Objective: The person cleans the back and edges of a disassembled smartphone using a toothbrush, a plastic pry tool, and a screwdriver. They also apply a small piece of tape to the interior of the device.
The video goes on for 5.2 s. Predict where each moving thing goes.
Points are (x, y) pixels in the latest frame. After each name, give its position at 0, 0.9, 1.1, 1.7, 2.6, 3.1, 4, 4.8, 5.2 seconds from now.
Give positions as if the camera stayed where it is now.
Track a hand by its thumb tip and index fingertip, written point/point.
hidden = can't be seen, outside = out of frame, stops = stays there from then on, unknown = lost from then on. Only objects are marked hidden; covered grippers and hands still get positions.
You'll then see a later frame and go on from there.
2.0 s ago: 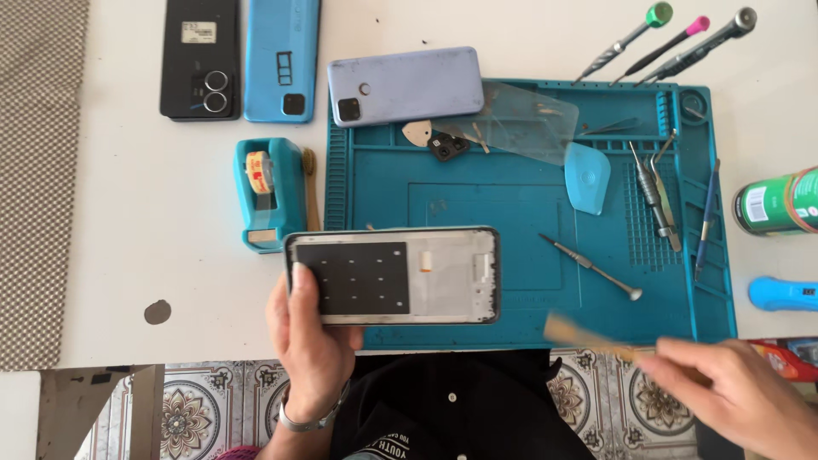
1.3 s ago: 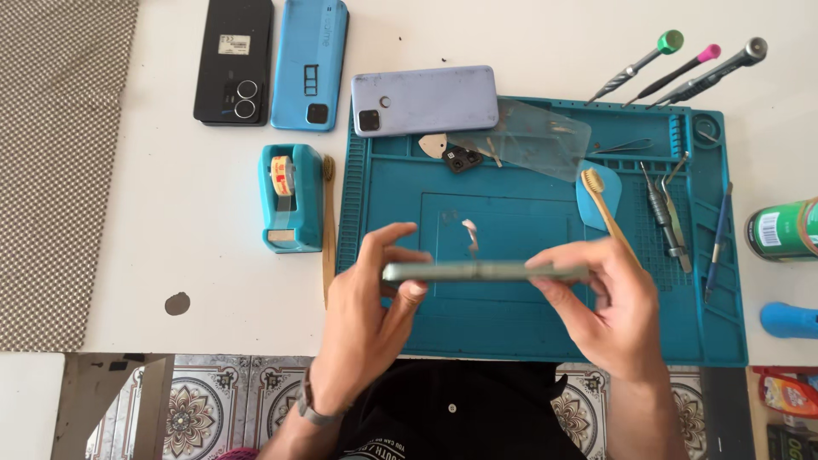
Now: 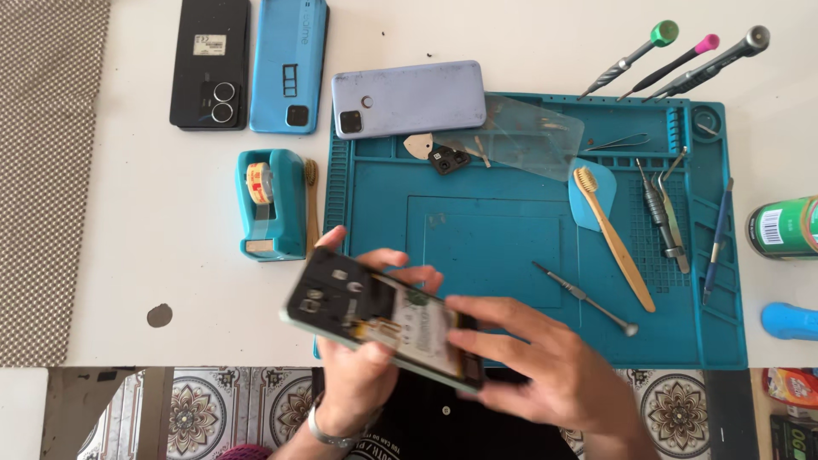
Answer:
disassembled pale green smartphone: (383, 319) (353, 313) (355, 318) (384, 329) (413, 327) (459, 279) (418, 306) (416, 297) (417, 291)
slim silver screwdriver: (585, 298) (557, 295) (613, 250) (604, 255) stops
light blue plastic pry tool: (592, 194) (592, 194) (592, 194) (592, 194) (535, 323) (538, 319) (436, 389) (438, 382) (440, 376)
left hand: (384, 342)/(342, 226) (338, 316)/(321, 239) (341, 324)/(330, 237) (392, 371)/(362, 246) (378, 261)/(446, 233) (406, 258)/(410, 242) (397, 314)/(429, 252) (416, 303)/(420, 254) (418, 297)/(420, 252)
right hand: (472, 392)/(466, 336) (563, 314)/(567, 290) (606, 263)/(618, 240) (558, 213)/(586, 169) (506, 333)/(510, 309) (511, 320)/(515, 309) (411, 383)/(424, 362) (414, 380)/(425, 356) (419, 375)/(428, 350)

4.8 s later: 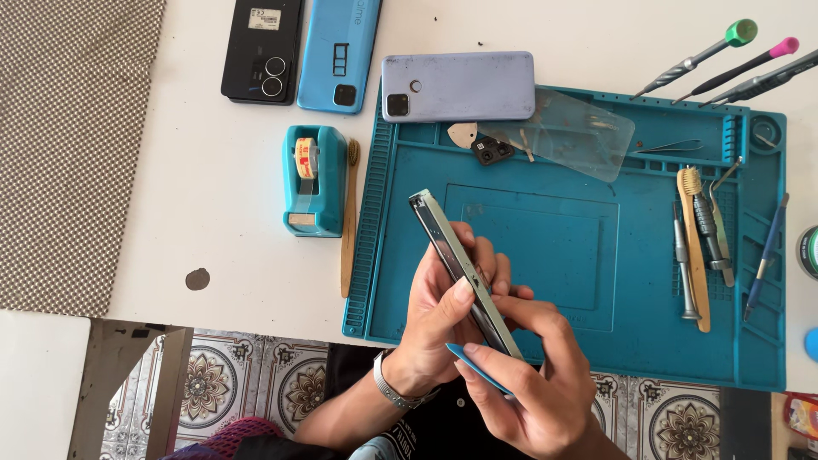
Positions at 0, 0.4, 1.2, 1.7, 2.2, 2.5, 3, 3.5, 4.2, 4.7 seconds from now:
disassembled pale green smartphone: (468, 281) (469, 275) (476, 277) (436, 299) (440, 299) (528, 256) (546, 262) (533, 256) (493, 271) (518, 261)
light blue plastic pry tool: (478, 368) (480, 363) (492, 356) (434, 373) (436, 371) (583, 304) (583, 291) (579, 295) (506, 324) (559, 315)
left hand: (470, 287)/(474, 239) (472, 281)/(475, 236) (483, 270)/(485, 252) (396, 297)/(465, 246) (400, 298)/(463, 245) (498, 312)/(491, 233) (521, 322)/(503, 267) (513, 310)/(501, 267) (485, 283)/(477, 220) (474, 303)/(471, 236)
right hand: (457, 362)/(473, 341) (462, 359)/(475, 335) (470, 348)/(488, 327) (429, 372)/(433, 363) (433, 375)/(435, 361) (597, 287)/(579, 280) (599, 262)/(563, 266) (606, 273)/(570, 268) (488, 306)/(503, 304) (533, 297)/(552, 285)

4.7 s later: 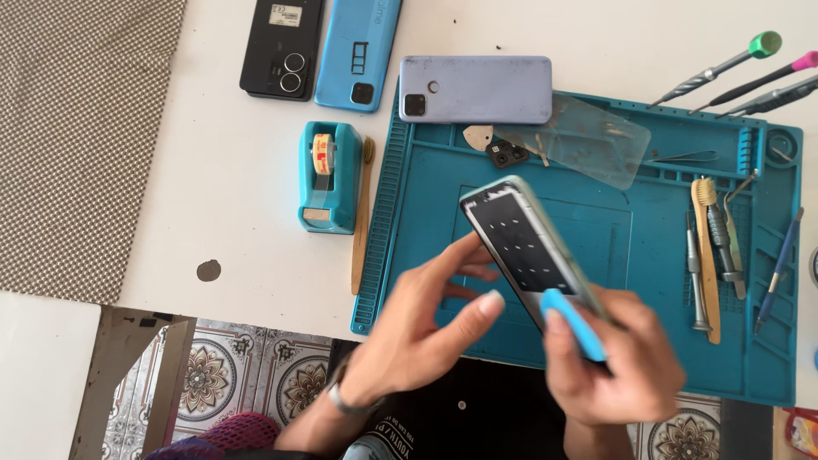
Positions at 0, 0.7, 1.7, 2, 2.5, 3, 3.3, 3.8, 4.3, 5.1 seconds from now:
disassembled pale green smartphone: (537, 266) (529, 262) (500, 308) (529, 297) (529, 284) (521, 299) (514, 297) (516, 306) stops
light blue plastic pry tool: (573, 323) (526, 299) (609, 219) stops
left hand: (493, 305)/(493, 238) (330, 203)/(296, 178) (462, 309)/(452, 291) (410, 261)/(308, 168) (377, 210)/(303, 161) (344, 233)/(319, 176) (336, 240)/(285, 168) (321, 237)/(290, 188) (326, 240)/(295, 192) (332, 239)/(294, 185)
right hand: (551, 302)/(571, 291) (524, 293)/(538, 279) (551, 311)/(564, 287) (590, 301)/(604, 300) (582, 292)/(588, 295) (561, 347)/(560, 326) (550, 345)/(550, 322) (360, 197)/(355, 204) (328, 200)/(334, 219) (324, 197)/(330, 219)

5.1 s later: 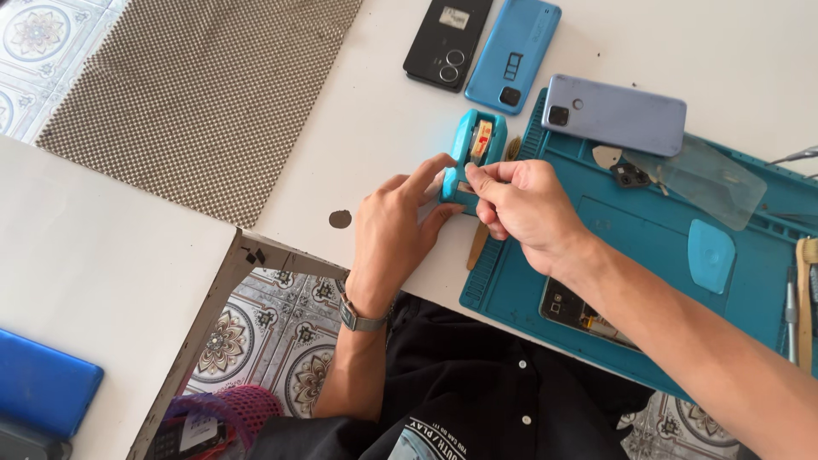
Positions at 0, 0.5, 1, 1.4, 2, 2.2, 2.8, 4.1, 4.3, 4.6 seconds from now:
small piece of clear tape: hidden hidden (466, 183) (471, 183) (470, 184) (470, 182) (467, 191) (458, 197) (501, 219) (651, 267)
left hand: (462, 208)/(447, 153) (463, 208)/(447, 158) (460, 204)/(451, 157) (467, 171)/(462, 163) (480, 167)/(461, 167) (480, 163)/(462, 171) (486, 156)/(474, 165) (480, 155)/(469, 157) (470, 149)/(453, 160) (474, 151)/(429, 159)
right hand: (467, 169)/(462, 191) (469, 166)/(466, 190) (470, 192)/(464, 204) (476, 195)/(463, 192) (471, 194)/(459, 192) (472, 192)/(460, 192) (466, 200)/(457, 198) (466, 197)/(447, 199) (518, 237)/(499, 227) (661, 291)/(659, 289)

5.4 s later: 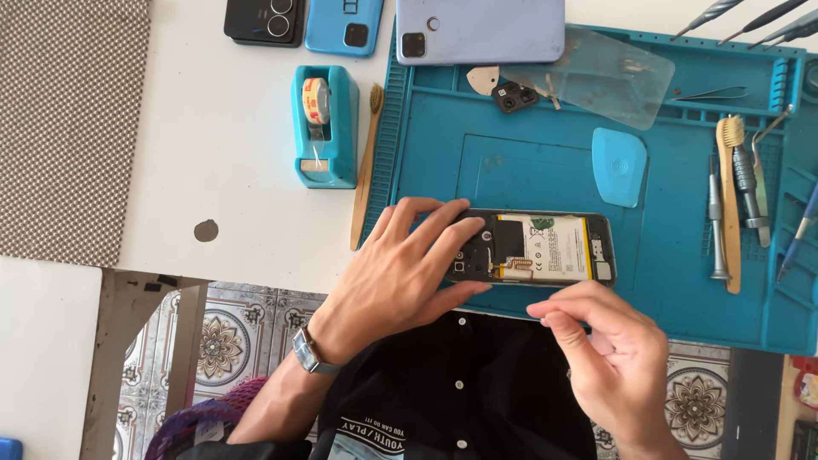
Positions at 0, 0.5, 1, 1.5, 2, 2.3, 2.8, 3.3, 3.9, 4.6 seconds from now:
disassembled pale green smartphone: (530, 248) (542, 238) (546, 221) (556, 214) (554, 214) (554, 213) (552, 212) (549, 212) (536, 213) (531, 210)
small piece of clear tape: (532, 310) (552, 269) (535, 229) (538, 231) (536, 231) (533, 227) (539, 233) (540, 238) (535, 235) (531, 229)
left hand: (485, 288)/(474, 214) (490, 262)/(470, 206) (496, 244)/(512, 219) (521, 250)/(532, 217) (519, 246)/(528, 216) (510, 246)/(521, 217) (513, 243)/(529, 217) (514, 248)/(524, 223) (514, 242)/(518, 218) (524, 245)/(517, 216)
right hand: (550, 313)/(539, 307) (565, 289)/(560, 266) (567, 242)/(544, 229) (552, 246)/(543, 228) (559, 248)/(537, 230) (557, 253)/(534, 228) (562, 234)/(547, 230) (555, 242)/(548, 238) (549, 244)/(545, 235) (540, 246)/(544, 232)

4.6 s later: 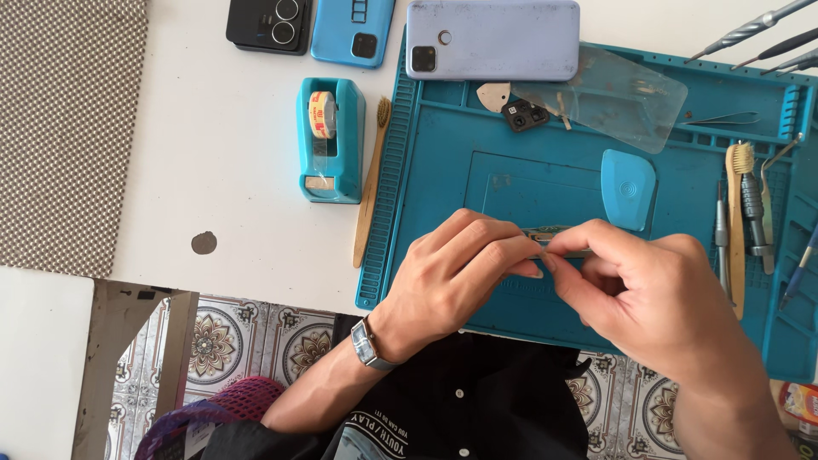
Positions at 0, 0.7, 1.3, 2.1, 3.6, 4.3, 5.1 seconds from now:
disassembled pale green smartphone: (547, 236) (550, 233) (548, 231) (555, 234) (567, 231) (564, 233) (557, 257)
left hand: (537, 269)/(533, 242) (526, 269)/(541, 238) (523, 269)/(536, 244) (518, 274)/(539, 249) (514, 272)/(538, 242) (524, 267)/(516, 250) (531, 300)/(524, 260)
right hand: (552, 270)/(557, 255) (554, 267)/(557, 251) (552, 264)/(555, 246) (575, 256)/(576, 235) (575, 270)/(566, 234) (557, 259)/(547, 235) (599, 271)/(588, 231)

